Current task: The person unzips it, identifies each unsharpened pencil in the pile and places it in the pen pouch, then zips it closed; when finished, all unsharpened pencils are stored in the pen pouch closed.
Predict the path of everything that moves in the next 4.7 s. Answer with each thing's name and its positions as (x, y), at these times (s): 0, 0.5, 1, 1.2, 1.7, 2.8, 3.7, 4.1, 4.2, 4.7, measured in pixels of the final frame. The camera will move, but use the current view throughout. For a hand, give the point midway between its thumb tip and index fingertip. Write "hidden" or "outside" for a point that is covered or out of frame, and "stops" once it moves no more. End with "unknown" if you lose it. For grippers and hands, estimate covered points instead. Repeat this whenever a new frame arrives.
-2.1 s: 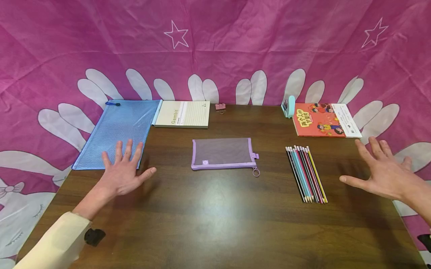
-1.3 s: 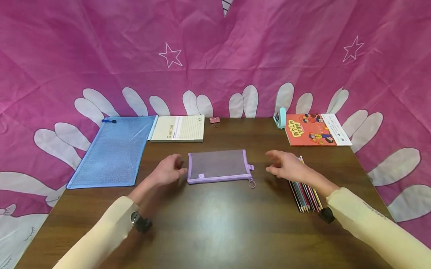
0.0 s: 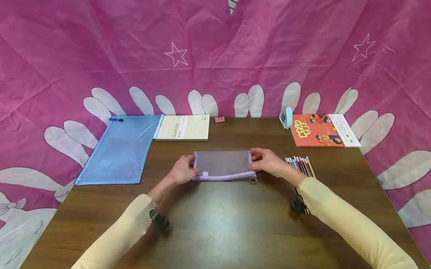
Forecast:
left hand: (194, 164) (234, 183) (250, 184) (249, 181) (249, 177) (242, 180) (212, 182) (204, 181) (203, 182) (197, 185)
right hand: (247, 159) (247, 160) (247, 161) (247, 161) (247, 161) (248, 163) (253, 161) (254, 160) stops

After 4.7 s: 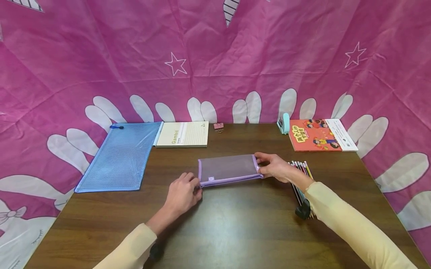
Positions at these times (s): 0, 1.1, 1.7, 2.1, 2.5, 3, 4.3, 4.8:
black striped pencil: hidden hidden hidden (298, 191) (298, 191) (297, 191) (273, 176) (255, 162)
left hand: (197, 189) (228, 182) (231, 180) (230, 176) (228, 172) stops
right hand: (254, 163) (253, 160) (260, 156) (289, 169) (289, 177) (285, 178) (272, 161) (261, 153)

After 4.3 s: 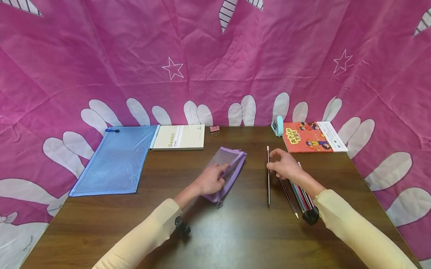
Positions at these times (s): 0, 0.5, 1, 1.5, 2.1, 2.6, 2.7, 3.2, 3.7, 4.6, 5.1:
purple mesh pen pouch: (224, 173) (224, 174) (224, 172) (224, 172) (221, 164) (224, 165) (225, 165) (226, 169) stops
black striped pencil: (268, 176) (251, 163) (237, 167) (231, 168) hidden hidden hidden hidden hidden hidden hidden
left hand: (225, 172) (225, 171) (225, 169) (225, 167) (218, 159) (219, 159) (221, 160) (224, 164) stops
right hand: (267, 162) (256, 154) (241, 160) (233, 162) (249, 152) (280, 162) (284, 168) (289, 176) (294, 176) (293, 174) (290, 174)

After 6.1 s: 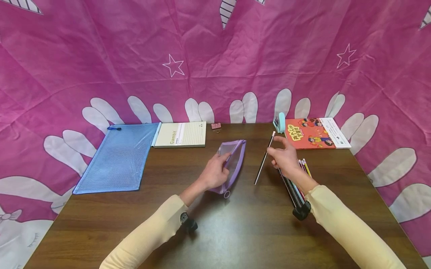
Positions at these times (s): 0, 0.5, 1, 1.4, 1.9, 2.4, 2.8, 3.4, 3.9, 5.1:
purple mesh pen pouch: (228, 167) (227, 166) (227, 166) (226, 164) (222, 157) (228, 163) (229, 164) stops
black striped pencil: (265, 158) (242, 155) (234, 159) (231, 158) (222, 152) hidden hidden hidden hidden hidden
dark striped pencil: hidden (307, 186) (307, 186) (307, 186) (307, 186) (307, 186) (307, 186) (307, 186) (304, 186) (263, 160)
left hand: (226, 162) (226, 162) (227, 160) (225, 159) (216, 153) (222, 157) (225, 159) stops
right hand: (269, 145) (248, 145) (237, 152) (233, 151) (255, 145) (292, 163) (300, 172) (298, 171) (296, 172) (265, 148)

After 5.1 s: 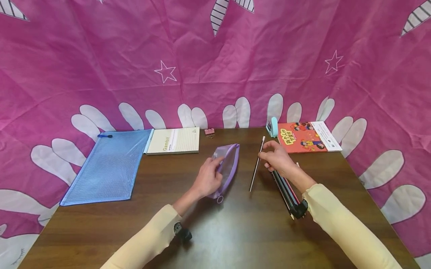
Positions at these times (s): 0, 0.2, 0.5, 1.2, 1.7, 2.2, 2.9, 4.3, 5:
dark striped pencil: (257, 164) (251, 162) (241, 159) (230, 164) (225, 164) hidden hidden hidden hidden
red striped pencil: (304, 190) (304, 190) (304, 190) (304, 190) (304, 190) (304, 190) (304, 190) (301, 190) (272, 173)
right hand: (259, 152) (254, 150) (246, 148) (230, 158) (229, 159) (264, 156) (295, 172) (290, 174) (270, 157)

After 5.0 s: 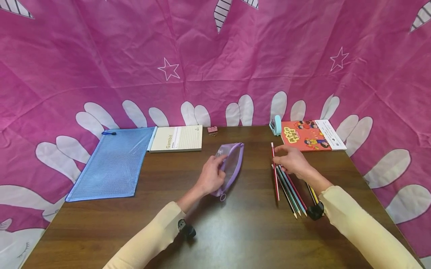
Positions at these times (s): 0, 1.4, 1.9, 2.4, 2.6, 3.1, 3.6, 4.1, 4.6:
red striped pencil: (275, 172) (240, 159) (234, 163) (230, 162) (228, 161) (222, 159) hidden hidden hidden
left hand: (222, 164) (223, 164) (224, 163) (224, 163) (221, 161) (215, 157) (220, 161) stops
right hand: (273, 156) (244, 150) (236, 156) (235, 156) (245, 152) (285, 152) (307, 168) (306, 171) (305, 173)

